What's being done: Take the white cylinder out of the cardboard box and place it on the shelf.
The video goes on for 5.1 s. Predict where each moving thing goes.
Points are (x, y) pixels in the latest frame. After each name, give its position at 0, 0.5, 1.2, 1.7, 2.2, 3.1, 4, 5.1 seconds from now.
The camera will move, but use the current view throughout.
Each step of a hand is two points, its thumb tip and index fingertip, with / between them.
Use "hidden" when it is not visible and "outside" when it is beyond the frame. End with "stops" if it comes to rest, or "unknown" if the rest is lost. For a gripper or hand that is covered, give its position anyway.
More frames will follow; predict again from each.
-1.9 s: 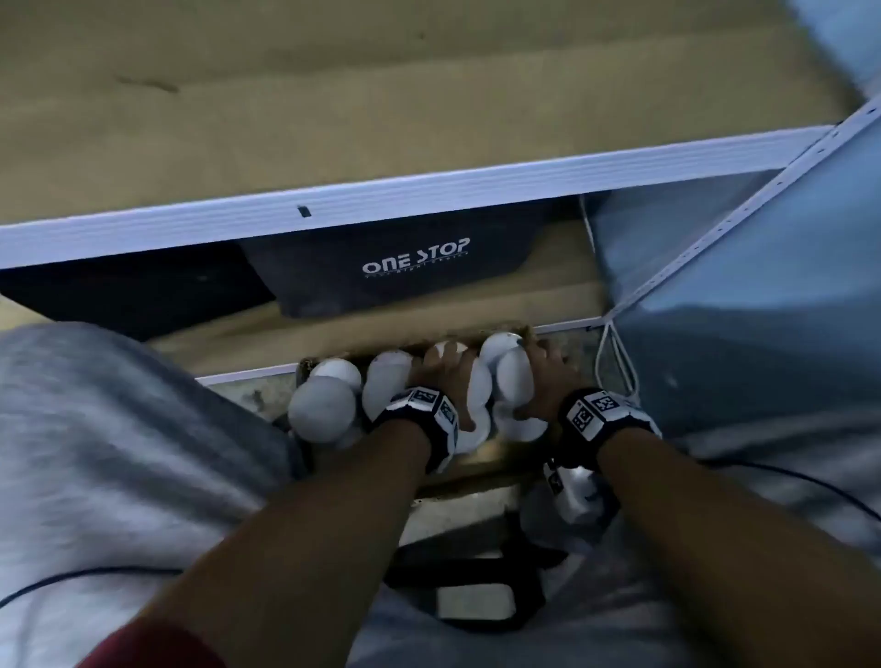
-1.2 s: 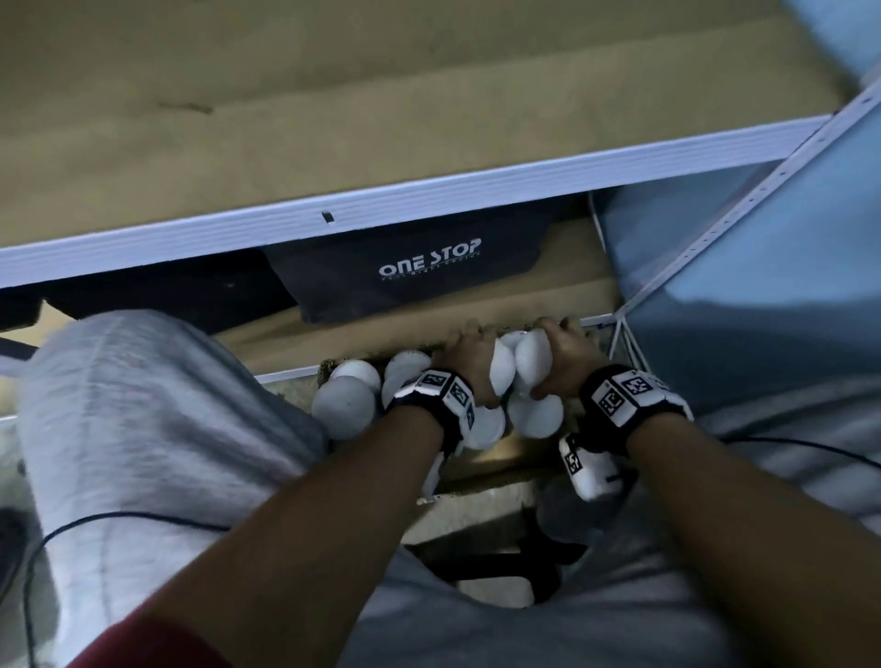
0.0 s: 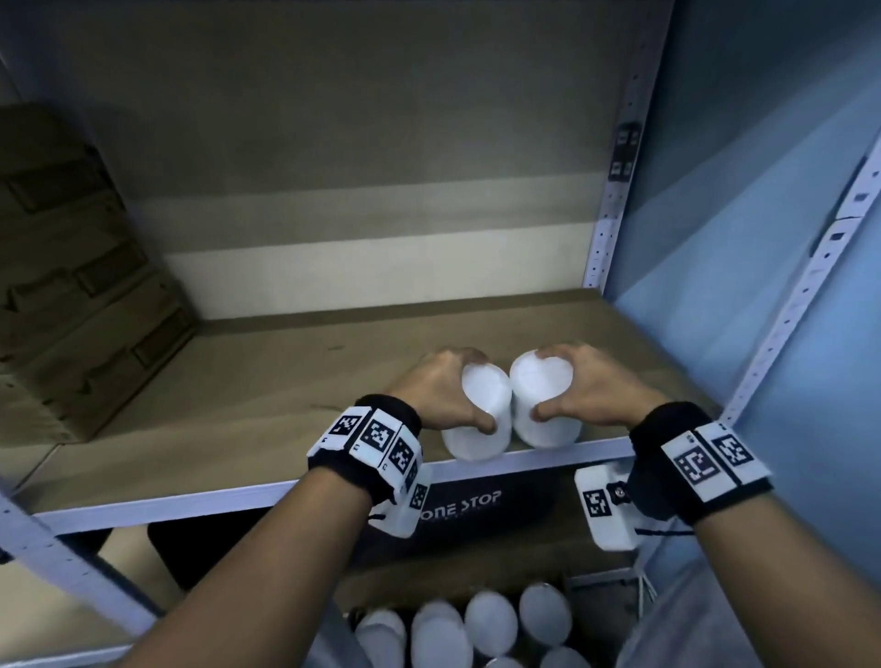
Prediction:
white cylinder: (480, 410) (478, 406) (484, 397) (497, 349) (502, 314) (495, 297) stops
white cylinder: (544, 398) (539, 399) (537, 392) (537, 345) (533, 308) (542, 297) stops
left hand: (495, 424)/(489, 360) (495, 414)/(489, 362) (476, 392)/(489, 377) (489, 338)/(501, 327) (491, 300)/(503, 298) (499, 308)/(496, 286) (401, 518)/(402, 490) outside/(384, 621)
right hand: (531, 418)/(536, 358) (523, 410)/(534, 356) (543, 389)/(536, 372) (546, 335)/(539, 326) (544, 297)/(536, 290) (533, 317)/(537, 293) (435, 502)/(440, 475) outside/(424, 609)

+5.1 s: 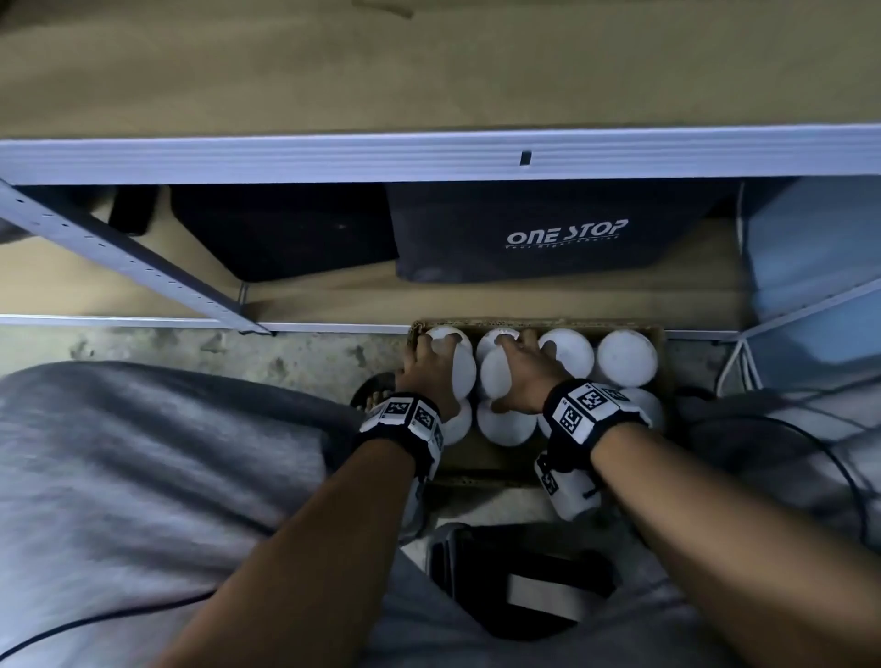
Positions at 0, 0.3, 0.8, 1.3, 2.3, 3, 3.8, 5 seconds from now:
white cylinder: (457, 369) (463, 368) (478, 304) (542, 39) outside outside outside outside
white cylinder: (497, 372) (503, 363) (550, 307) outside outside outside outside outside
left hand: (454, 407)/(451, 340) (461, 411)/(457, 339) (472, 359)/(486, 247) (569, 82)/outside outside outside outside outside
right hand: (488, 408)/(496, 336) (500, 400)/(500, 334) (542, 367)/(539, 254) (767, 45)/outside outside outside outside outside

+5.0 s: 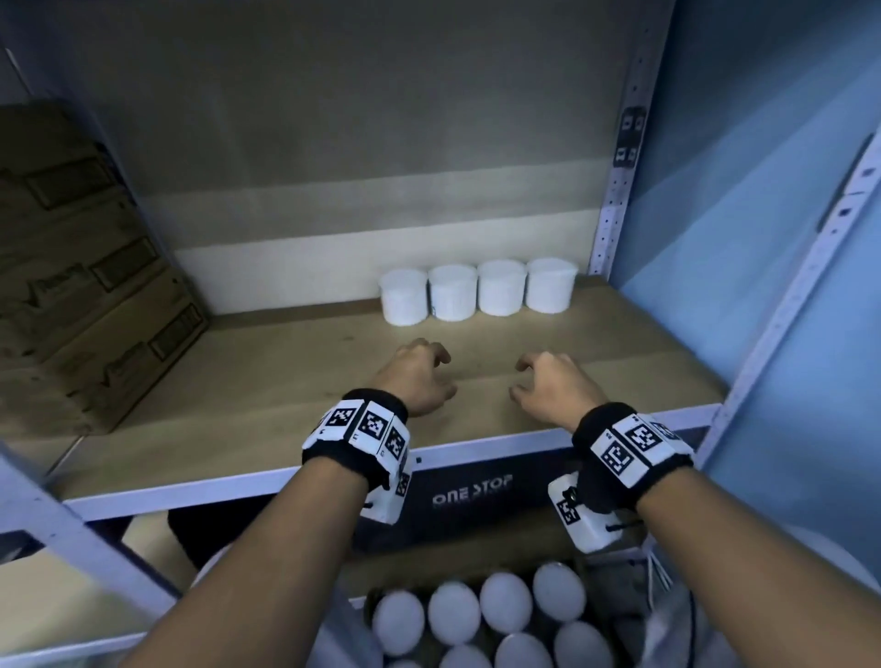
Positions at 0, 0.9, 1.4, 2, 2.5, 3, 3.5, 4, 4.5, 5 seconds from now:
white cylinder: (523, 653) (523, 653) outside outside (529, 581) (508, 462) (375, 398) (315, 412) (319, 408) (312, 366)
white cylinder: (582, 646) (582, 646) (571, 657) (569, 653) (575, 575) (578, 457) (438, 385) (372, 395) (371, 392) (356, 353)
left hand: (455, 383)/(449, 357) (549, 617)/(543, 589) outside/(540, 630) outside/(539, 634) (535, 616)/(532, 542) (519, 489)/(510, 405) (381, 412)/(375, 350) (309, 420)/(303, 368) (294, 411)/(301, 380) (280, 362)/(296, 339)
right hand: (513, 387)/(520, 366) (583, 625)/(587, 602) outside/(572, 628) outside/(567, 615) (579, 616)/(570, 539) (573, 494)/(559, 413) (416, 408)/(417, 350) (349, 407)/(351, 357) (359, 395)/(354, 370) (345, 346)/(340, 331)

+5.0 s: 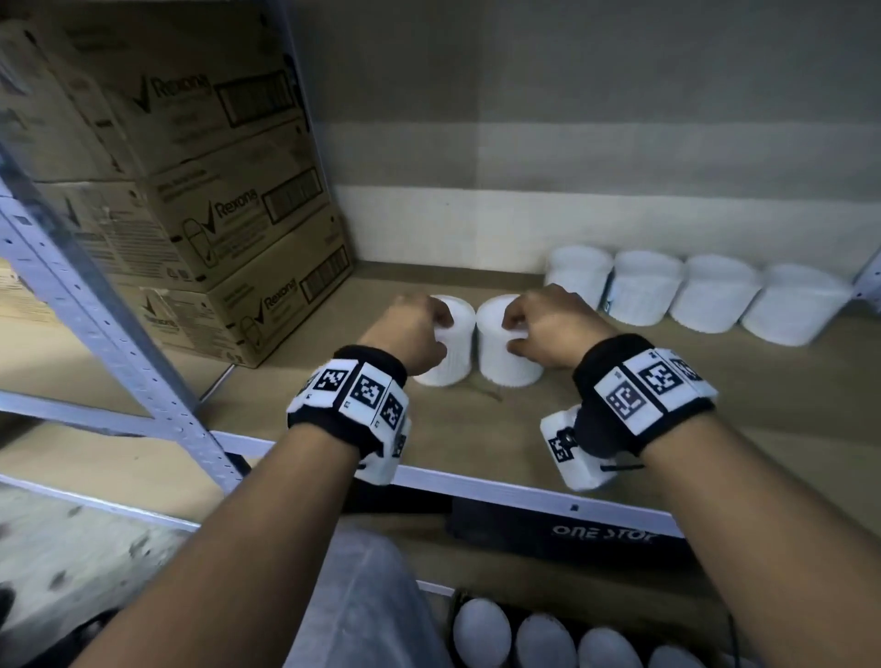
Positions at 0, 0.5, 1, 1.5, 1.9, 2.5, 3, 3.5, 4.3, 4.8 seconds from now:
white cylinder: (449, 340) (449, 286) (459, 269) (450, 267) stops
white cylinder: (505, 340) (495, 284) (502, 273) stops
white cylinder: outside outside outside outside outside outside outside outside (572, 654) (634, 593)
white cylinder: outside outside outside outside outside outside outside outside outside (767, 635)
left hand: (432, 342)/(451, 316) (437, 275)/(448, 255) (451, 265)/(460, 246) (490, 322)/(487, 282) (541, 495)/(538, 458) outside/(495, 634) outside outside outside/(578, 599) (671, 648)/(668, 500)
right hand: (510, 340)/(505, 319) (501, 278)/(496, 264) (514, 267)/(506, 250) (557, 339)/(551, 317) (591, 473)/(587, 446) (551, 657)/(555, 629) outside outside outside/(613, 612) outside/(738, 519)

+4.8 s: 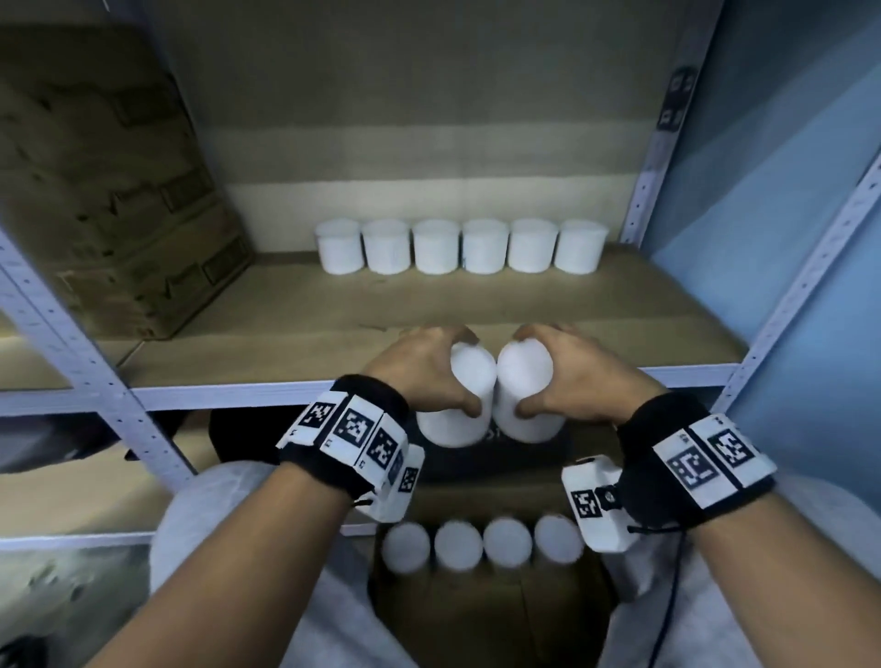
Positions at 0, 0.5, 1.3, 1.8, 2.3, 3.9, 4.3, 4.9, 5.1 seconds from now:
white cylinder: (461, 395) (459, 319) (461, 320) (481, 313) (553, 278) (549, 266) stops
white cylinder: (526, 390) (515, 319) (512, 322) (528, 316) (591, 282) (605, 267) stops
left hand: (476, 408)/(475, 338) (475, 324)/(467, 284) (476, 311)/(467, 285) (481, 304)/(485, 295) (553, 269)/(556, 262) (591, 431)/(586, 408) (535, 523)/(533, 494) (523, 563)/(518, 518) (518, 567)/(524, 524)
right hand: (515, 414)/(513, 340) (501, 332)/(508, 284) (495, 319)/(507, 290) (526, 304)/(527, 299) (594, 271)/(592, 268) (609, 423)/(610, 410) (571, 523)/(573, 503) (543, 547)/(545, 512) (544, 540)/(543, 513)

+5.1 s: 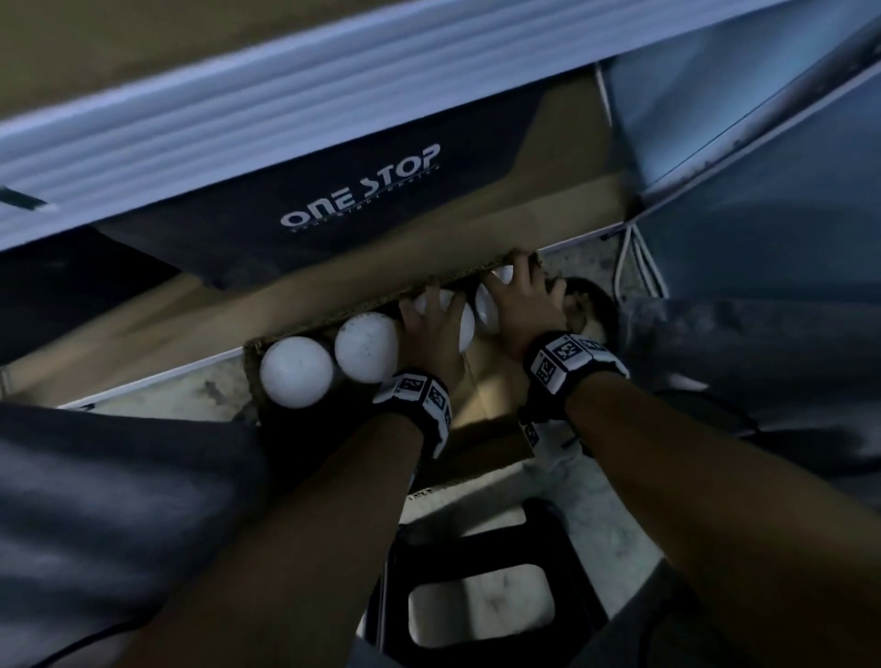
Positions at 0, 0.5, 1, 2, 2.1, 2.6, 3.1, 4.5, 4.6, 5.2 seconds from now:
white cylinder: (456, 322) (457, 323) (467, 354) hidden hidden hidden hidden hidden hidden hidden
white cylinder: (491, 302) (502, 313) (548, 330) hidden hidden hidden hidden hidden hidden hidden
left hand: (457, 354)/(459, 295) (472, 357)/(455, 284) (492, 392)/(468, 252) unknown
right hand: (491, 313)/(487, 271) (508, 337)/(509, 277) (538, 364)/(533, 231) unknown

